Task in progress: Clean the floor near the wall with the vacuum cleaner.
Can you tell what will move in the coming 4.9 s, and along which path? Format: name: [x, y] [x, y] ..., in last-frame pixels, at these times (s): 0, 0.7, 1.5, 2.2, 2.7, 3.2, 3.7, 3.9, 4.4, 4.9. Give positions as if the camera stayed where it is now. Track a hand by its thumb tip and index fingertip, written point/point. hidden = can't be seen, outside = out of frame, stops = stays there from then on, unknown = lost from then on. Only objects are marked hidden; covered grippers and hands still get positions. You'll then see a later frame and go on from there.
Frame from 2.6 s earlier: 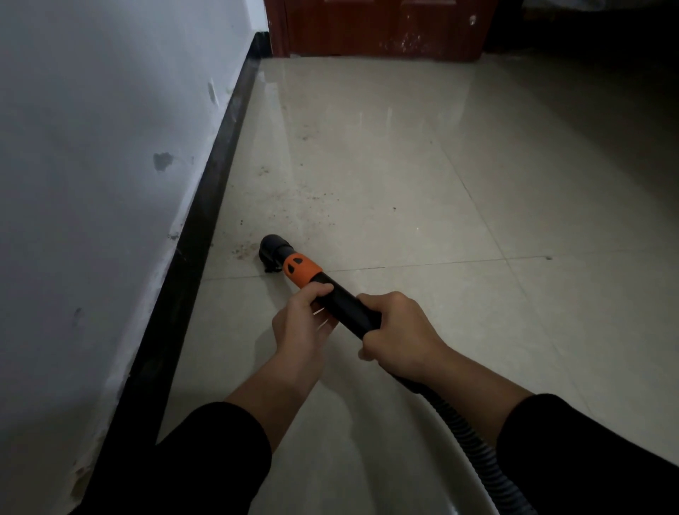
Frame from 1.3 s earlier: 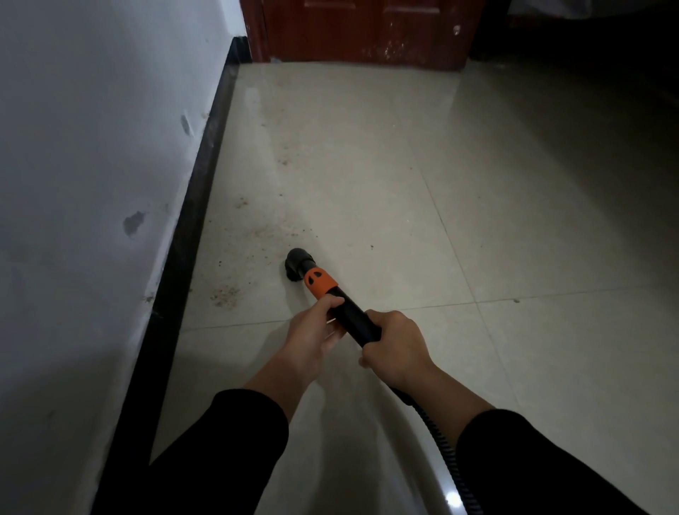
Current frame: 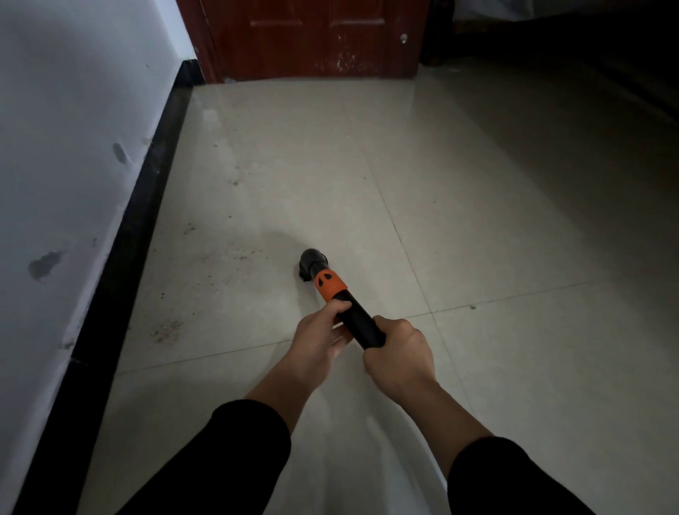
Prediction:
black and orange vacuum wand with ribbed hose: [361, 324] [401, 286] [366, 286] [311, 282] [296, 286] [287, 294] [278, 301] [272, 304] [255, 316] [244, 334]
left hand: [349, 303]/[352, 305] [391, 265]/[390, 271] [356, 261]/[352, 272] [302, 257]/[300, 265] [285, 265]/[282, 271] [274, 272]/[272, 279] [262, 279]/[260, 286] [256, 284]/[254, 290] [238, 296]/[234, 304] [221, 313]/[218, 319]
right hand: [375, 349]/[367, 341] [410, 310]/[397, 299] [369, 315]/[359, 299] [314, 308]/[303, 291] [299, 316]/[290, 299] [293, 325]/[280, 307] [285, 333]/[273, 316] [281, 337]/[268, 320] [268, 350]/[247, 331] [256, 369]/[236, 345]

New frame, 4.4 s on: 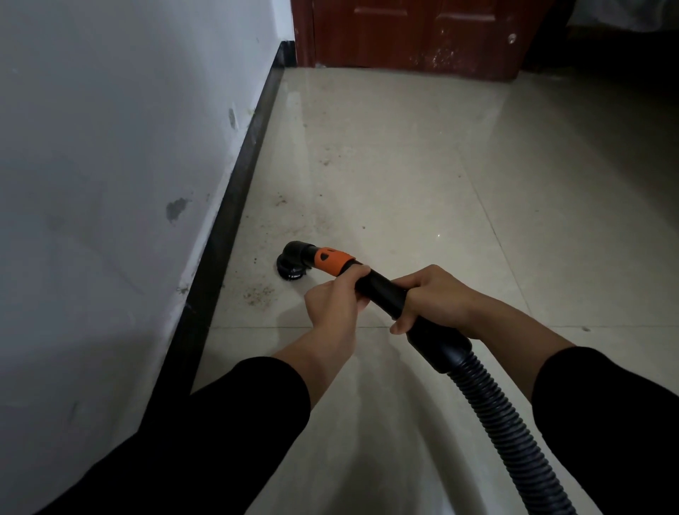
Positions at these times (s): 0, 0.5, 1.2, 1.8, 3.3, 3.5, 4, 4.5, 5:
black and orange vacuum wand with ribbed hose: [386, 294] [376, 310] [363, 327] [333, 334] [339, 303] [347, 300] [356, 300] [340, 293] [315, 282]
left hand: [368, 271]/[364, 277] [352, 284]/[349, 290] [335, 302]/[332, 305] [307, 311]/[303, 315] [317, 280]/[314, 280] [325, 278]/[322, 278] [332, 278]/[329, 281] [317, 270]/[315, 273] [294, 261]/[291, 263]
right hand: [399, 331]/[376, 308] [389, 349]/[364, 320] [377, 366]/[352, 334] [345, 374]/[324, 340] [346, 338]/[337, 315] [355, 335]/[346, 311] [370, 332]/[355, 313] [347, 328]/[335, 305] [322, 309]/[310, 289]

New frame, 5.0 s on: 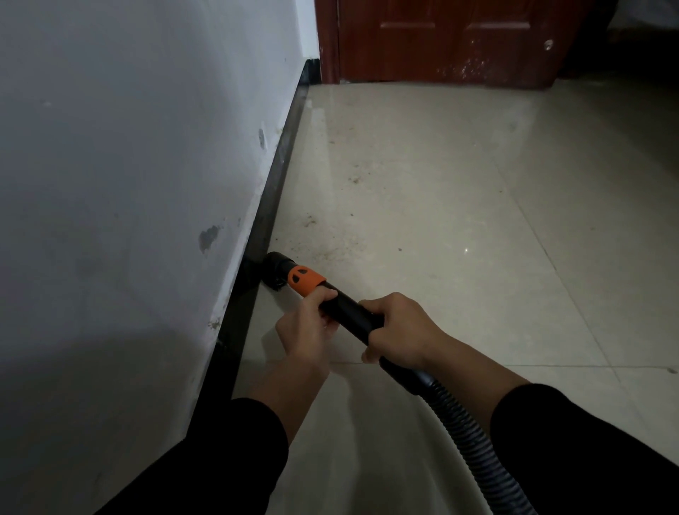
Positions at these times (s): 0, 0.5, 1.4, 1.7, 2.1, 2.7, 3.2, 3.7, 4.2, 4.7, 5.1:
black and orange vacuum wand with ribbed hose: [358, 320] [353, 316] [421, 326] [444, 326] [438, 319] [454, 308] [488, 316] [481, 328] [446, 324] [414, 298] [394, 291]
left hand: [333, 295]/[329, 296] [332, 295]/[331, 292] [398, 301]/[394, 300] [421, 301]/[416, 300] [416, 294]/[411, 292] [438, 283]/[434, 280] [471, 287]/[466, 289] [458, 297]/[449, 299] [424, 295]/[419, 296] [396, 273]/[391, 274] [375, 264]/[372, 266]
right hand: [368, 352]/[352, 328] [365, 341]/[353, 321] [434, 362]/[420, 337] [457, 363]/[441, 336] [449, 349]/[439, 329] [464, 334]/[458, 318] [494, 348]/[490, 331] [492, 365]/[470, 335] [454, 361]/[437, 331] [419, 332]/[411, 312] [395, 320]/[385, 298]

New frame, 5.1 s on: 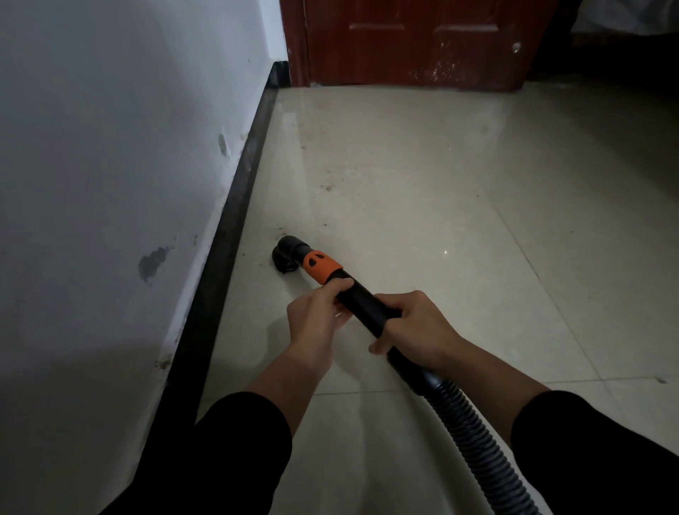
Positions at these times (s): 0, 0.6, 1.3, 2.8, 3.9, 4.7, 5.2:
black and orange vacuum wand with ribbed hose: [371, 312] [336, 309] [313, 300] [379, 304] [459, 273] [425, 228] [422, 204]
left hand: [349, 283]/[346, 285] [315, 281]/[312, 282] [294, 274]/[291, 274] [358, 276]/[358, 275] [445, 249]/[441, 252] [414, 202]/[410, 210] [408, 182]/[404, 191]
right hand: [373, 346]/[362, 321] [340, 342]/[325, 317] [313, 330]/[302, 306] [383, 326]/[382, 313] [470, 296]/[474, 284] [431, 248]/[425, 241] [429, 221]/[416, 213]

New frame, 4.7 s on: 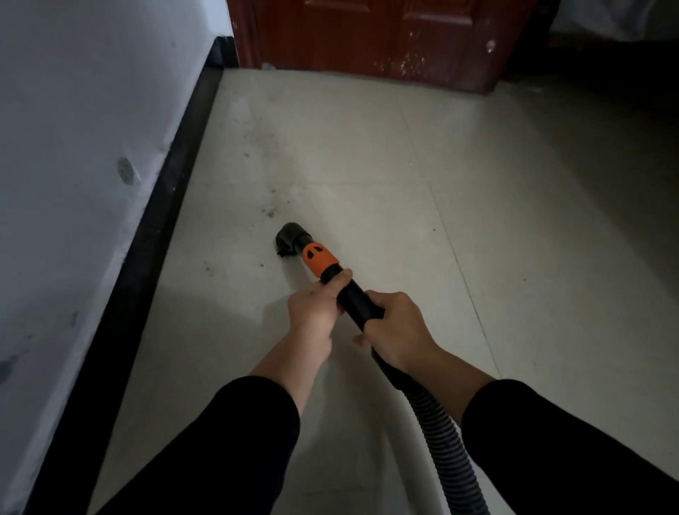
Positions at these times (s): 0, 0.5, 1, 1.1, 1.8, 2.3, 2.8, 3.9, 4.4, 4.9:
black and orange vacuum wand with ribbed hose: [361, 307] [361, 269] [370, 276] [371, 278] [348, 289] [301, 289] [274, 291] [330, 260] [362, 257] [397, 263]
left hand: [350, 272]/[345, 282] [348, 241]/[342, 251] [354, 248]/[347, 257] [353, 251]/[347, 260] [325, 267]/[319, 273] [278, 265]/[274, 272] [248, 267]/[248, 273] [311, 234]/[309, 241] [344, 231]/[341, 237] [380, 236]/[377, 242]
right hand: [365, 334]/[359, 322] [367, 293]/[354, 280] [377, 306]/[362, 287] [380, 309]/[362, 289] [361, 322]/[338, 299] [309, 319]/[294, 301] [278, 320]/[260, 298] [328, 286]/[324, 269] [361, 285]/[360, 268] [398, 291]/[392, 273]

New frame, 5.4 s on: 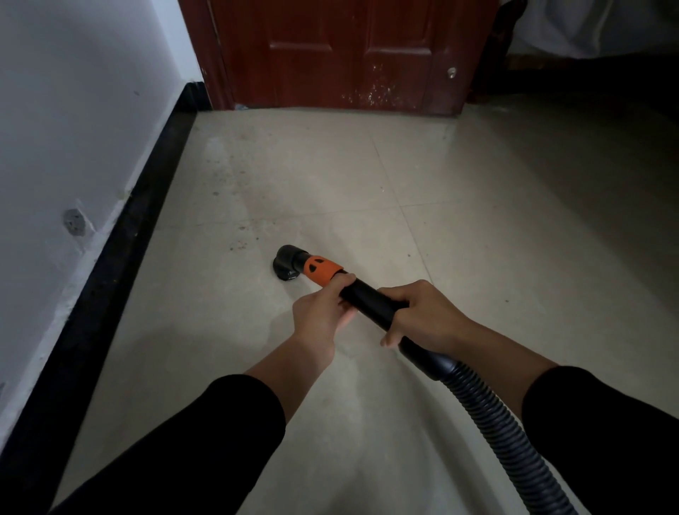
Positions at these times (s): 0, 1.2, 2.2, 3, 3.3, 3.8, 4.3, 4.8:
black and orange vacuum wand with ribbed hose: [378, 307] [399, 291] [345, 244] [313, 227] [308, 235] [322, 242] [314, 244] [293, 247]
left hand: [354, 280]/[352, 286] [381, 262]/[379, 267] [333, 220]/[331, 226] [301, 205]/[298, 214] [293, 213]/[290, 222] [307, 218]/[303, 228] [299, 220]/[295, 231] [275, 222]/[272, 231]
right hand: [384, 343]/[364, 314] [410, 317]/[398, 300] [347, 271]/[338, 254] [319, 245]/[302, 230] [312, 257]/[300, 243] [322, 267]/[315, 251] [313, 268]/[304, 249] [292, 271]/[283, 253]

